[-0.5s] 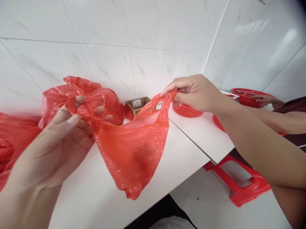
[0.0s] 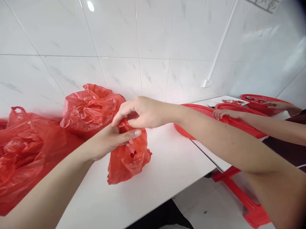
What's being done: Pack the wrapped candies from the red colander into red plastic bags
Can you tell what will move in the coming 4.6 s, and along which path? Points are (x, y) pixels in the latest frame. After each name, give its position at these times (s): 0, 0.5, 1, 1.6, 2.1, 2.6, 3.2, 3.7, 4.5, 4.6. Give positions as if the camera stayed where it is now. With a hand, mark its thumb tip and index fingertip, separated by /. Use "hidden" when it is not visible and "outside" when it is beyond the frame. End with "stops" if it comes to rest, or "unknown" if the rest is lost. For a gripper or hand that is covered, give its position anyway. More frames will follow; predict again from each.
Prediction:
small red plastic bag: (128, 156) (131, 160) (136, 159) (137, 157) (135, 167) (133, 177) (130, 177) (138, 182) (143, 179) (144, 178)
red plastic colander: (196, 121) (196, 121) (196, 121) (196, 121) (209, 127) (185, 122) (180, 124) stops
left hand: (136, 129)/(137, 124) (128, 123)/(130, 135) (128, 136)/(132, 131) (112, 153)/(121, 152) unknown
right hand: (135, 122)/(116, 128) (135, 128)/(135, 128) (135, 134)/(129, 133) (140, 130)/(142, 135) (181, 133)/(182, 123) (174, 132)/(167, 124) (152, 158)/(156, 165) (130, 172)/(128, 157) (156, 162)/(157, 167) (157, 162)/(157, 164)

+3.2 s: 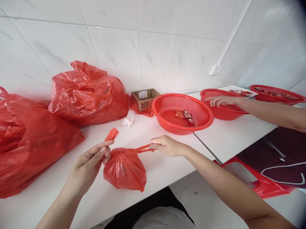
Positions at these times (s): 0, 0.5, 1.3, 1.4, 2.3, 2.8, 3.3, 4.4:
small red plastic bag: (125, 168) (133, 173) (139, 169) (140, 168) (140, 173) (143, 172) (134, 147) (132, 138)
left hand: (108, 149)/(114, 145) (126, 144)/(123, 128) (125, 166)/(129, 163) (125, 167)/(128, 168) (139, 164)/(136, 168) (130, 167)/(136, 156) (121, 131)/(129, 138) (123, 129)/(127, 133)
right hand: (149, 149)/(153, 156) (125, 163)/(123, 147) (153, 153)/(154, 157) (155, 153)/(154, 155) (147, 159)/(140, 156) (144, 142)/(144, 151) (129, 117)/(124, 123) (115, 104)/(126, 116)

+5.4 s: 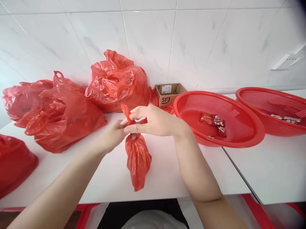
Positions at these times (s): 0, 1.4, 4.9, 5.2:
small red plastic bag: (138, 158) (125, 128) hidden hidden
left hand: (142, 126)/(135, 136) (124, 104)/(123, 99) unknown
right hand: (124, 131)/(126, 130) (129, 103)/(128, 107) (92, 202)/(101, 169) (121, 120)/(124, 111)

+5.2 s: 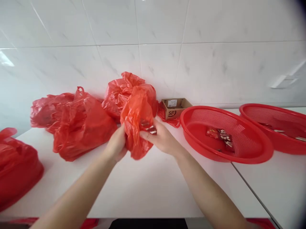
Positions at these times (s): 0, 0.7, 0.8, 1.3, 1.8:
small red plastic bag: (138, 122) (154, 141) (153, 147) (151, 158) (155, 163)
left hand: (134, 120)/(139, 121) (117, 134)/(114, 126) (128, 141)/(123, 128) (138, 161)/(144, 153) (128, 165)/(133, 159)
right hand: (140, 132)/(142, 124) (181, 160)/(179, 164) (174, 168)/(168, 174) (171, 167)/(172, 163) (180, 169)/(173, 163)

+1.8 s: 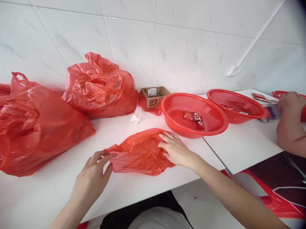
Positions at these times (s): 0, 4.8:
small red plastic bag: (141, 153) (143, 172)
left hand: (111, 162)/(116, 154) (133, 169)/(117, 147)
right hand: (165, 152)/(158, 148) (176, 121)/(171, 117)

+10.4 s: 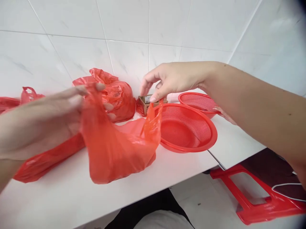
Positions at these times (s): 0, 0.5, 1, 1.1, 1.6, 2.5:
small red plastic bag: (122, 146) (123, 151) (126, 151) (133, 150) (137, 143) (146, 155)
right hand: (151, 102)/(144, 98) (115, 120)/(115, 112) (126, 124)/(119, 124) (125, 128)/(118, 125) (155, 114)/(160, 119) (150, 139)/(150, 130)

